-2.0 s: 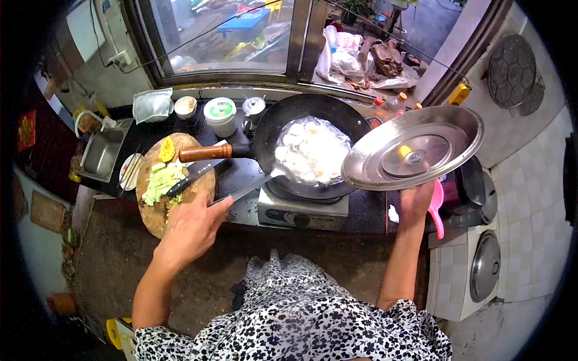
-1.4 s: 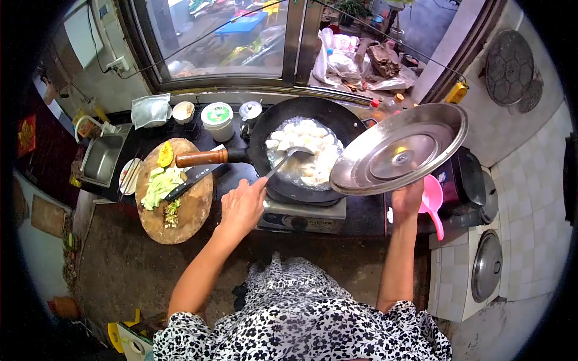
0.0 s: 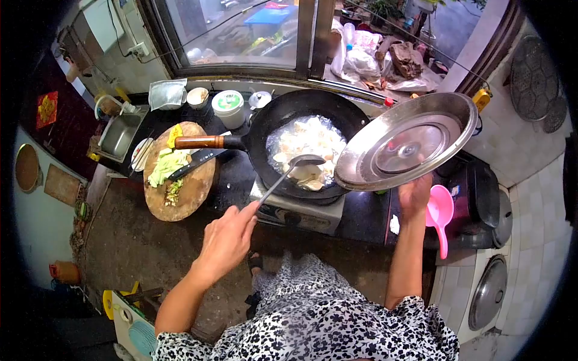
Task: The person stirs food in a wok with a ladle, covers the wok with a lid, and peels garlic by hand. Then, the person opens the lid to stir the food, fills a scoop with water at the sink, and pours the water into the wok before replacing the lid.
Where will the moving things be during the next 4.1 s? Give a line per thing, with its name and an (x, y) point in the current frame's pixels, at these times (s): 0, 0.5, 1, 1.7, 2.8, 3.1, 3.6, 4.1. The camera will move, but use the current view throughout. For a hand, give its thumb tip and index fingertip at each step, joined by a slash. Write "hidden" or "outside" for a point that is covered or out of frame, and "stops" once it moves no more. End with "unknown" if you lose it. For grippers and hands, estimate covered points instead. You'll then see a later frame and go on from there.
long-handled steel ladle: (283, 178) (284, 194) (302, 160) (257, 211) (257, 145) (275, 158) (290, 171) (286, 129)
round steel wok lid: (406, 143) (411, 142) (409, 146) (412, 143) (400, 147) (396, 146) (402, 149) (422, 164)
left hand: (252, 220)/(255, 203) (258, 238)/(261, 221) (289, 187)/(287, 179) (234, 250)/(237, 232) (250, 179)/(246, 167) (267, 182)/(264, 179) (274, 197)/(274, 189) (278, 147)/(276, 141)
right hand: (421, 158)/(415, 145) (429, 158)/(422, 145) (427, 161)/(420, 148) (429, 158)/(422, 146) (422, 159)/(411, 149) (418, 158)/(407, 148) (419, 163)/(411, 150) (438, 177)/(432, 164)

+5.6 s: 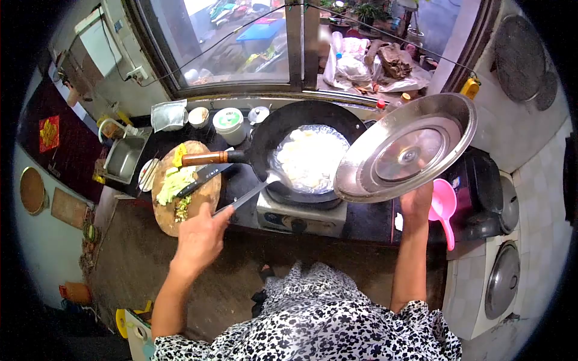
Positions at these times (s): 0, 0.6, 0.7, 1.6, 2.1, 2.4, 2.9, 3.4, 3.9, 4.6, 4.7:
long-handled steel ladle: (250, 193) (285, 152) (287, 147) (274, 151) (275, 155) (257, 153) (248, 162) (260, 167) (242, 155) (191, 163) (176, 163)
round steel wok lid: (406, 149) (405, 160) (408, 161) (401, 158) (402, 157) (401, 154) (404, 154) (405, 146) (378, 129) (311, 143) (311, 148)
left hand: (222, 224)/(229, 210) (265, 174)/(267, 166) (264, 169)/(267, 161) (253, 176)/(256, 167) (259, 183)/(261, 174) (230, 189)/(235, 175) (226, 201)/(229, 187) (226, 204)/(228, 185) (214, 201)/(223, 201) (178, 217)/(186, 211) (166, 220)/(174, 214)
right hand: (421, 163)/(416, 150) (424, 173)/(417, 160) (425, 173)/(418, 160) (419, 169)/(413, 157) (419, 170)/(412, 157) (418, 166)/(410, 153) (417, 166)/(413, 152) (416, 156)/(409, 144) (400, 133)/(392, 124) (317, 125)/(322, 113) (310, 129)/(315, 117)

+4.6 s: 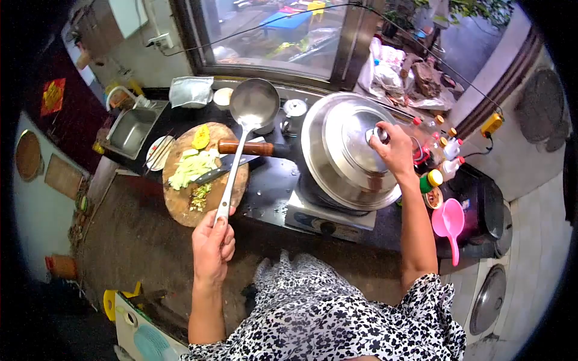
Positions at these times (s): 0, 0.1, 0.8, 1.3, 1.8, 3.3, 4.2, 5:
long-handled steel ladle: (238, 153) (218, 152) (149, 188) (172, 162) (175, 161) (175, 168) stops
crumpled white tissue: (413, 234) (413, 234) (413, 234) (413, 234) (413, 234) (413, 234) (414, 221) (404, 219)
left hand: (223, 218)/(232, 210) (208, 220)/(216, 212) (152, 215)/(159, 217) (163, 183)/(168, 189) (168, 196)/(165, 195) (248, 268)/(251, 273) (334, 266)/(328, 270) (376, 259)/(372, 259)
right hand: (374, 137)/(380, 126) (364, 138)/(368, 127) (335, 166)/(334, 166) (276, 232)/(278, 230) (285, 235)/(286, 233) (445, 288)/(431, 307) (416, 226)/(416, 224) (405, 226)/(405, 222)

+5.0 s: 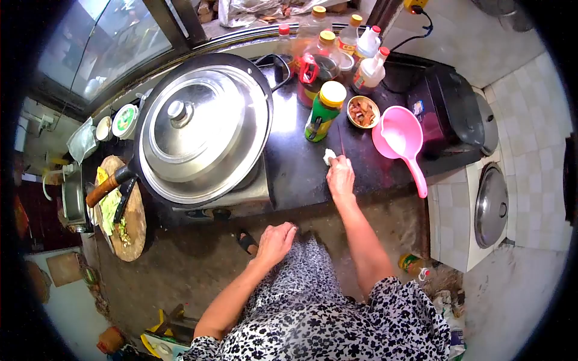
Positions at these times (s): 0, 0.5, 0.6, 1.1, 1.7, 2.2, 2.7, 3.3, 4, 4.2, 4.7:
crumpled white tissue: (330, 157) (293, 152) (281, 174) (299, 190) (266, 229) (195, 247) (162, 219) (175, 189) (166, 216) (182, 202) (159, 205)
left hand: (294, 230)/(292, 231) (294, 229)/(292, 230) (293, 229)/(290, 231) (288, 232)/(285, 233) (254, 245)/(255, 246) (187, 244)/(189, 242) (166, 225)/(162, 217) (172, 196)/(173, 187) (172, 234)/(168, 216) (184, 227)/(185, 210) (173, 218)/(163, 205)
right hand: (334, 166)/(331, 160) (299, 163)/(298, 156) (288, 182)/(283, 174) (310, 196)/(303, 192) (273, 233)/(269, 227) (203, 249)/(202, 244) (205, 250)/(205, 246) (205, 250)/(204, 248) (206, 253)/(206, 251) (213, 255)/(213, 254) (207, 256)/(207, 255)

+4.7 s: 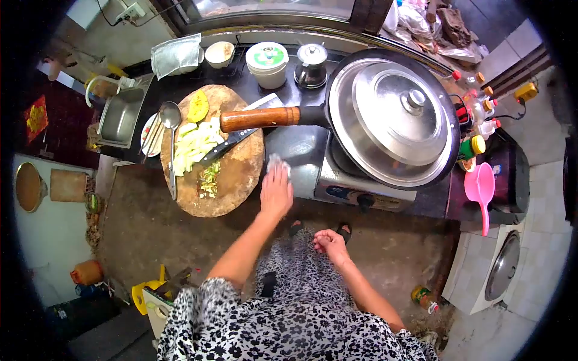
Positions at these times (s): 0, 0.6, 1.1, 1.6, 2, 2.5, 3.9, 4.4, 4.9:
crumpled white tissue: (277, 165) (310, 160) (300, 187) (315, 195) (362, 202) (412, 210) (419, 178) (419, 191) (440, 163)
left hand: (291, 185)/(284, 167) (304, 190)/(313, 171) (301, 211)/(303, 193) (320, 217)/(323, 200) (364, 225)/(365, 209) (411, 223)/(416, 213) (416, 227)/(417, 221) (415, 227)/(414, 221) (414, 230)/(412, 225)
right hand: (317, 236)/(315, 235) (310, 238)/(308, 238) (316, 238)/(313, 238) (325, 241)/(323, 240) (371, 247)/(368, 246) (407, 245)/(405, 245) (421, 184)/(420, 181) (423, 195)/(421, 189) (442, 170)/(441, 161)

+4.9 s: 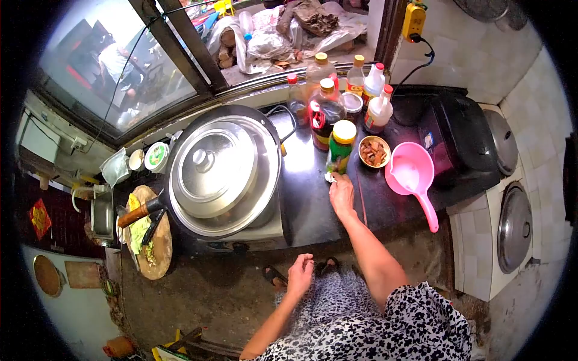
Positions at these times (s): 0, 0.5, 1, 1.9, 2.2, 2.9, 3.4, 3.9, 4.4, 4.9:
crumpled white tissue: (331, 177) (309, 196) (294, 226) (321, 215) (305, 229) (352, 211) (311, 241) (287, 265) (274, 286) (222, 317)
left hand: (311, 261)/(310, 256) (311, 261)/(310, 256) (311, 260)/(310, 256) (316, 263)/(316, 258) (314, 265)/(314, 261) (309, 269)/(309, 264) (306, 270)/(309, 266) (277, 261)/(282, 257) (272, 291)/(269, 284) (220, 323)/(219, 318)
right hand: (336, 183)/(331, 174) (313, 199)/(311, 198) (303, 226)/(297, 225) (331, 219)/(325, 215) (313, 236)/(308, 232) (358, 215)/(357, 206) (318, 246)/(314, 242) (292, 263)/(286, 262) (279, 281)/(276, 277) (232, 315)/(234, 312)

